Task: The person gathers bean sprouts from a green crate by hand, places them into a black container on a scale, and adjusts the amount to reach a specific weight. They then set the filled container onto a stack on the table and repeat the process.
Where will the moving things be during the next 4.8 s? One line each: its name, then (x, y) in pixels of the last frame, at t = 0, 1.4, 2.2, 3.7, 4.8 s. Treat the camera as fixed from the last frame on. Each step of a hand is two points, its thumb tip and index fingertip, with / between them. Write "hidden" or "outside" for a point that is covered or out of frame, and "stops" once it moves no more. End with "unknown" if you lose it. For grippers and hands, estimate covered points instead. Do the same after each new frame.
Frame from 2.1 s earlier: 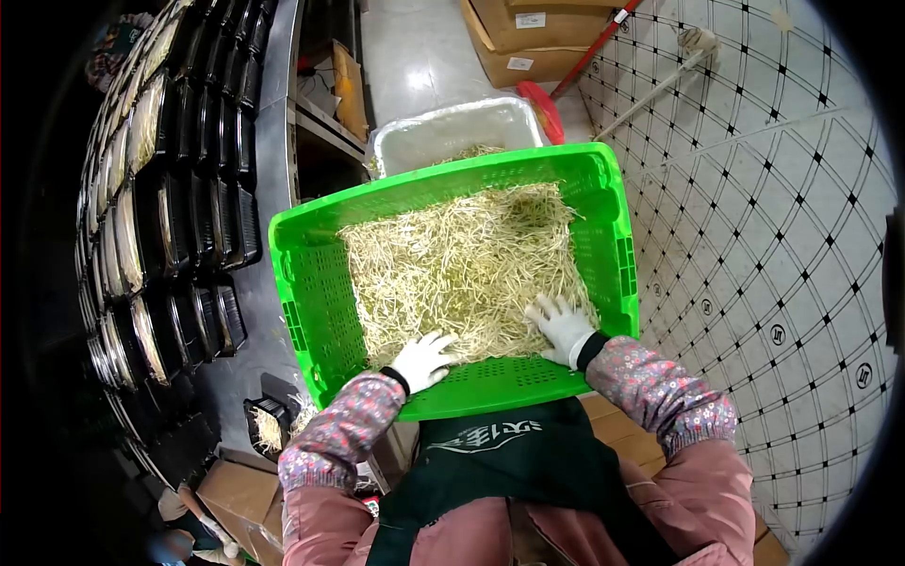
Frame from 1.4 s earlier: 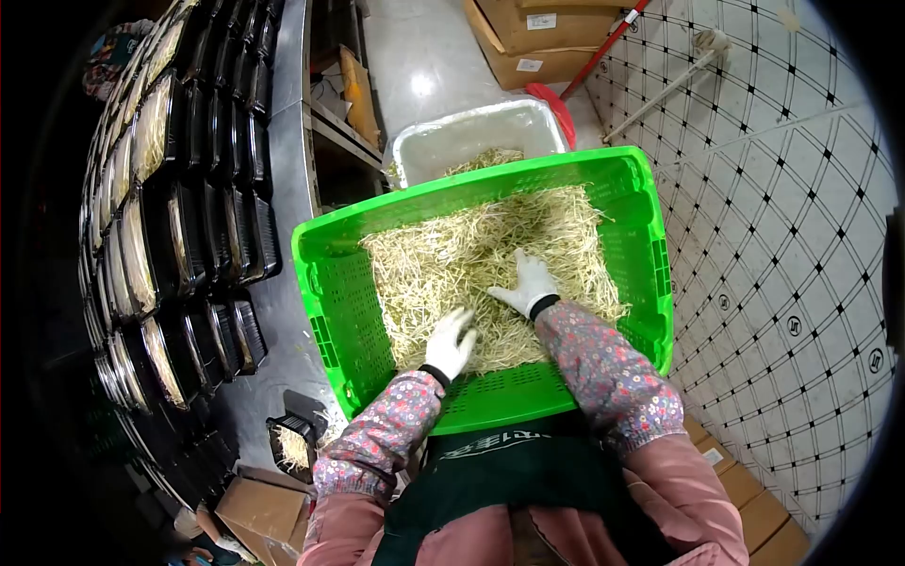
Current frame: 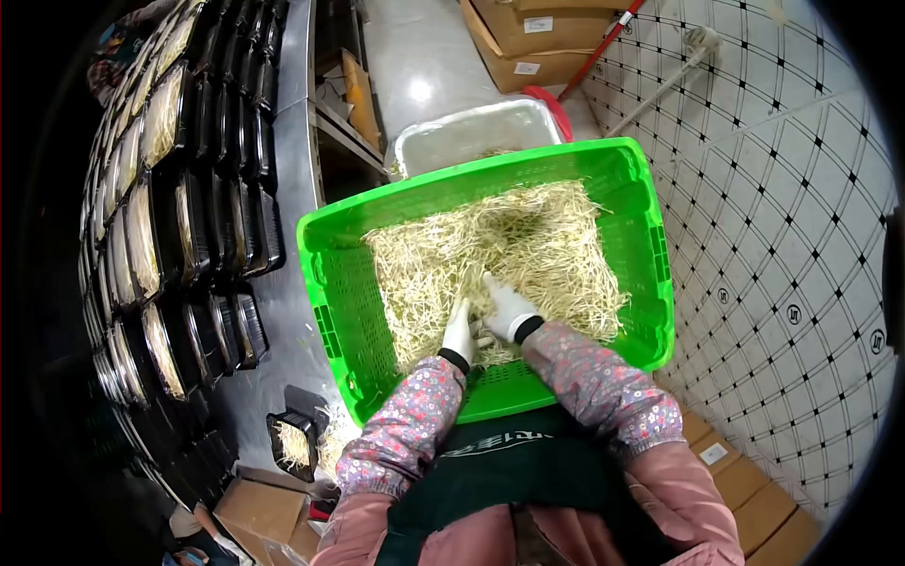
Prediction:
left hand: (463, 297)/(467, 297) (450, 352)/(440, 330) (504, 360)/(510, 321) (402, 303)/(393, 259) (423, 284)/(391, 240)
right hand: (489, 316)/(487, 276) (491, 291)/(477, 258) (584, 343)/(562, 293) (455, 282)/(425, 235) (443, 257)/(442, 229)

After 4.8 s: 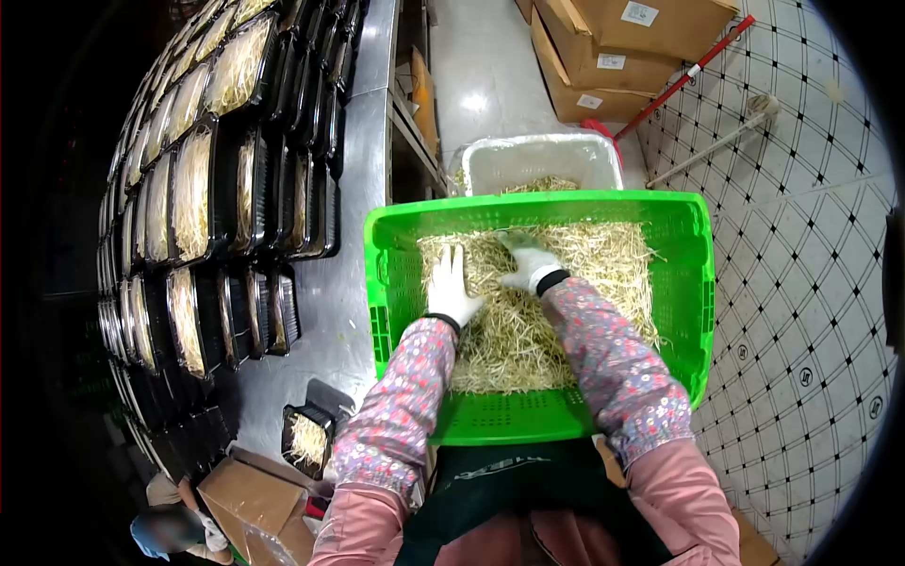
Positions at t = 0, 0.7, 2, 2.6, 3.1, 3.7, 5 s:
left hand: (481, 300)/(457, 251) (465, 326)/(459, 289) (508, 390)/(494, 327) (494, 366)/(476, 341) (479, 369)/(462, 356) (491, 350)/(485, 336) (485, 368)/(479, 321)
right hand: (505, 278)/(507, 250) (524, 306)/(507, 271) (544, 380)/(520, 326) (567, 353)/(571, 321) (569, 357)/(576, 332) (546, 349)/(553, 327) (568, 356)/(568, 317)

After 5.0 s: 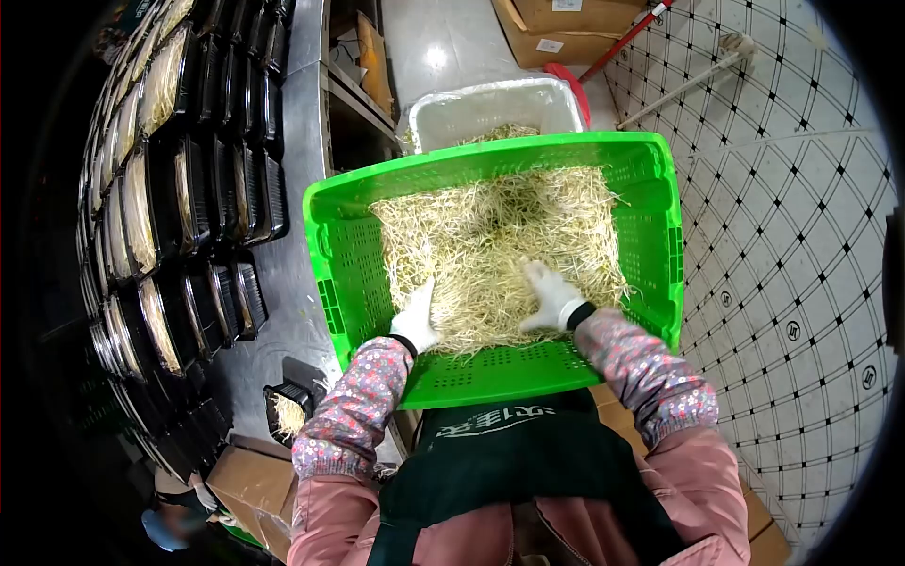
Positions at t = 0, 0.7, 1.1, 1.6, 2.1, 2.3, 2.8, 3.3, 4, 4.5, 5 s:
black plastic tray: (288, 415) (288, 415) (288, 415) (288, 415) (288, 415) (288, 415) (288, 415) (293, 403) (329, 501) (340, 527) (340, 521)
large bunch of bean sprouts: (481, 300) (492, 269) (497, 265) (505, 272) (487, 279) (476, 289) (483, 280) (492, 273) (319, 536) (340, 534) (340, 527)
left hand: (444, 328)/(433, 281) (468, 338)/(476, 282) (480, 295)/(489, 226) (458, 307)/(463, 280) (457, 326)/(436, 291) (467, 312)/(459, 300) (418, 361)/(399, 338) (295, 446)/(297, 440) (352, 534)/(342, 530) (342, 551)/(326, 554) (341, 544)/(325, 543)
right hand: (527, 310)/(524, 270) (522, 291)/(523, 225) (512, 304)/(513, 233) (559, 255)/(562, 241) (518, 252)/(528, 213) (486, 298)/(499, 237) (500, 297)/(495, 240) (508, 304)/(495, 240) (333, 548)/(302, 546) (353, 542)/(331, 541) (355, 540)/(329, 535)

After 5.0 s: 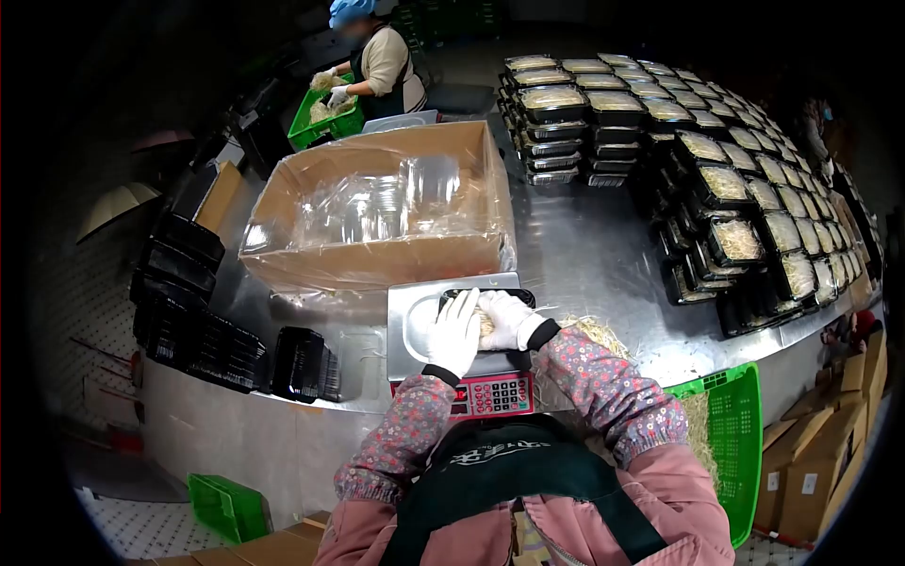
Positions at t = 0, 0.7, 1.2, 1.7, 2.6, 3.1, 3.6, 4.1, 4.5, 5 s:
black plastic tray: (298, 364) (298, 364) (297, 361) (274, 329) (583, 275) (589, 282) stops
small handful of bean sprouts: hidden (553, 300) (612, 314) (603, 256) (577, 284) (585, 291) stops
left hand: (476, 319)/(475, 293) (475, 316)/(471, 291) (315, 378)/(300, 370) (295, 360)/(291, 353) (473, 335)/(441, 277) (496, 333)/(490, 291) (496, 339)/(480, 290) (472, 332)/(464, 292) (474, 339)/(452, 275) (444, 348)/(435, 324)
right hand: (479, 342)/(476, 300) (567, 302)/(568, 299) (624, 320)/(629, 315) (616, 266)/(613, 264) (617, 282)/(619, 260) (484, 328)/(489, 292) (532, 325)/(530, 272) (534, 318)/(532, 312) (496, 332)/(499, 330) (480, 323)/(485, 317)

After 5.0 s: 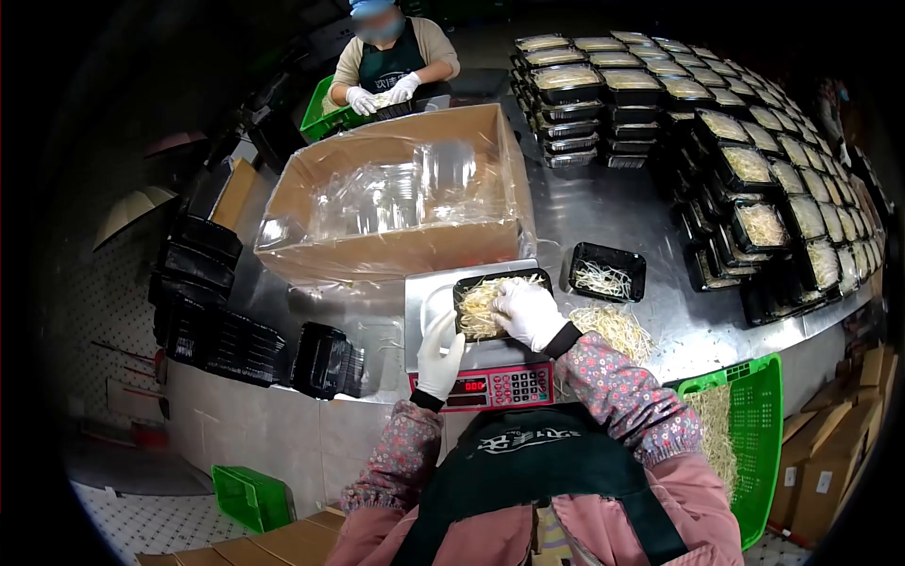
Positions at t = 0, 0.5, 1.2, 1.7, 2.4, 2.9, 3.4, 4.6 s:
black plastic tray: (503, 304) (503, 304) (513, 305) (495, 312) (485, 308) (485, 310) stops
large bunch of bean sprouts: (492, 304) (500, 304) (513, 303) (505, 322) (494, 307) (485, 310) (498, 315) (488, 315)
clear plastic lid: hidden hidden hidden hidden (454, 202) (505, 181) (485, 220) (487, 312)
left hand: (461, 340)/(450, 315) (486, 347)/(485, 339) (481, 288)/(485, 264) (498, 312)/(501, 290) (494, 313)/(477, 277) (404, 319)/(397, 301) (480, 313)/(473, 287) (442, 299)/(445, 295)
right hand: (496, 314)/(501, 308) (529, 301)/(528, 290) (572, 279)/(573, 259) (510, 287)/(519, 259) (467, 221)/(477, 220) (515, 162)/(508, 138) (512, 211)/(495, 184) (515, 278)/(520, 283)

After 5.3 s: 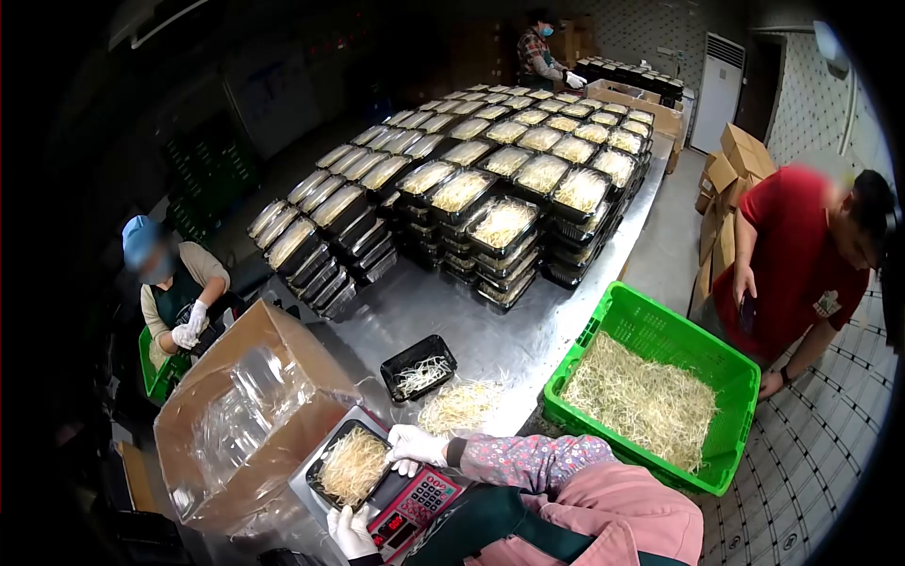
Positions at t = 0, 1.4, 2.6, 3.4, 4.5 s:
black plastic tray: (352, 466) (501, 208) (501, 208) (501, 208) hidden
large bunch of bean sprouts: (352, 466) (500, 204) (500, 204) (500, 204) hidden
clear plastic lid: (352, 463) (500, 203) (500, 203) (500, 203) hidden
left hand: (346, 508)/(338, 499) (366, 438)/(365, 426) (378, 458)/(375, 449) (452, 422)/(438, 406) (452, 426)/(451, 440)
right hand: (387, 455)/(393, 447) (537, 226)/(537, 233) (481, 246)/(477, 255) (446, 336)/(441, 336) (482, 396)/(487, 396)

